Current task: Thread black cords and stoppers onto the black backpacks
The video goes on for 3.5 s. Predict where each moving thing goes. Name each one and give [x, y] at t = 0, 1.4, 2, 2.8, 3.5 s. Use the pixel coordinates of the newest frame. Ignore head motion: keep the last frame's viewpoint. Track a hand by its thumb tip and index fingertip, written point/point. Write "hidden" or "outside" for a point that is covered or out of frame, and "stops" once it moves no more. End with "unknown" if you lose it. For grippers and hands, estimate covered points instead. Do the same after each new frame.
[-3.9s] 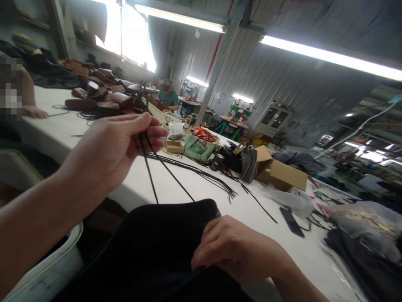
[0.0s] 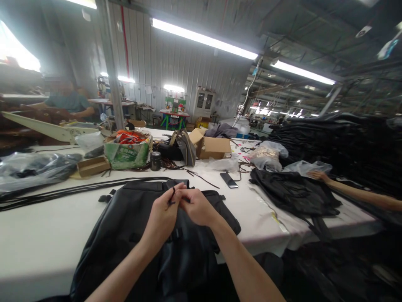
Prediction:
black cord: [174, 194] [178, 194] [184, 190] [178, 196] [191, 189]
left hand: [182, 189]/[181, 183] [180, 192]/[184, 187] [186, 181]/[190, 182] [180, 192]/[181, 191] [189, 182]/[190, 184]
right hand: [173, 196]/[169, 204] [181, 198]/[181, 206] [189, 205]/[187, 208] [178, 199]/[179, 184] [182, 185]/[179, 174]

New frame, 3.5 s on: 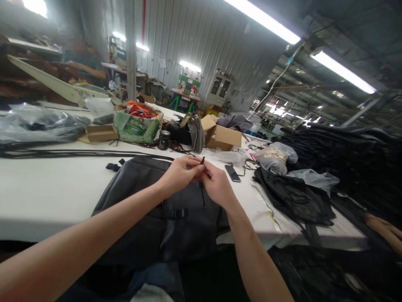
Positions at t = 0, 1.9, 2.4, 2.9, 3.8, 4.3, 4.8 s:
black cord: [202, 174] hidden hidden hidden [186, 187] [186, 187] [188, 204]
small black cord stopper: hidden hidden [59, 116] [123, 164] [173, 212] [169, 217] [172, 217]
left hand: [206, 167]/[205, 170] [57, 126]/[50, 128] [64, 116]/[69, 116] [123, 161]/[129, 157] [169, 226]/[178, 211] [168, 232]/[174, 218] [173, 223]/[177, 217]

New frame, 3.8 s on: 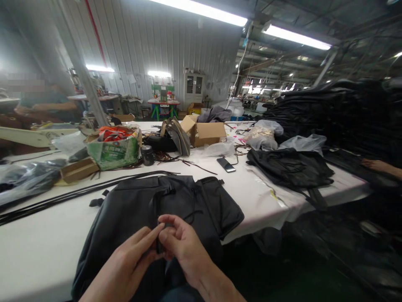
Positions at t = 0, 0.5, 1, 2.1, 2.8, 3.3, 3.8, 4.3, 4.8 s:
black cord: [168, 201] [168, 201] [182, 215] [189, 182] [177, 186] [176, 185] [178, 188] [178, 190] [178, 193]
small black cord stopper: [160, 235] [160, 240] [163, 239] [153, 193] [164, 195] [165, 194] [168, 197] [171, 199] [171, 199]
left hand: [160, 252]/[168, 230] [163, 257]/[168, 238] [165, 246]/[170, 236] [156, 195]/[159, 194] [164, 197]/[168, 194] [166, 197]/[168, 193] [170, 200]/[171, 195] [171, 202]/[173, 196] [174, 200]/[176, 199]
right hand: [159, 233]/[159, 222] [160, 235]/[161, 225] [189, 224]/[186, 225] [196, 179]/[195, 179] [181, 191]/[176, 186] [180, 191]/[174, 186] [180, 192]/[177, 192] [180, 195]/[178, 194] [179, 198]/[176, 197]

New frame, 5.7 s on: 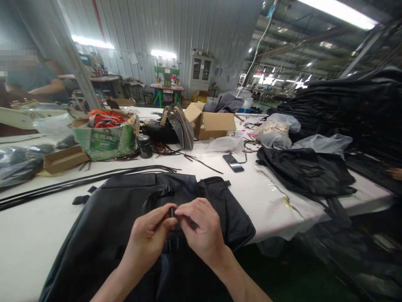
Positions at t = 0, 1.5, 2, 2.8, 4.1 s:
black cord: [176, 215] [165, 202] [169, 204] [170, 220] [173, 230]
small black cord stopper: [171, 213] [150, 205] [149, 210] [161, 220] [167, 231]
left hand: [175, 217]/[178, 208] [154, 210]/[155, 202] [152, 213]/[154, 205] [164, 226]/[162, 212] [167, 235]/[171, 222]
right hand: [183, 214]/[176, 216] [144, 243]/[149, 240] [181, 219]/[172, 215] [174, 227]/[171, 226] [174, 234]/[172, 240]

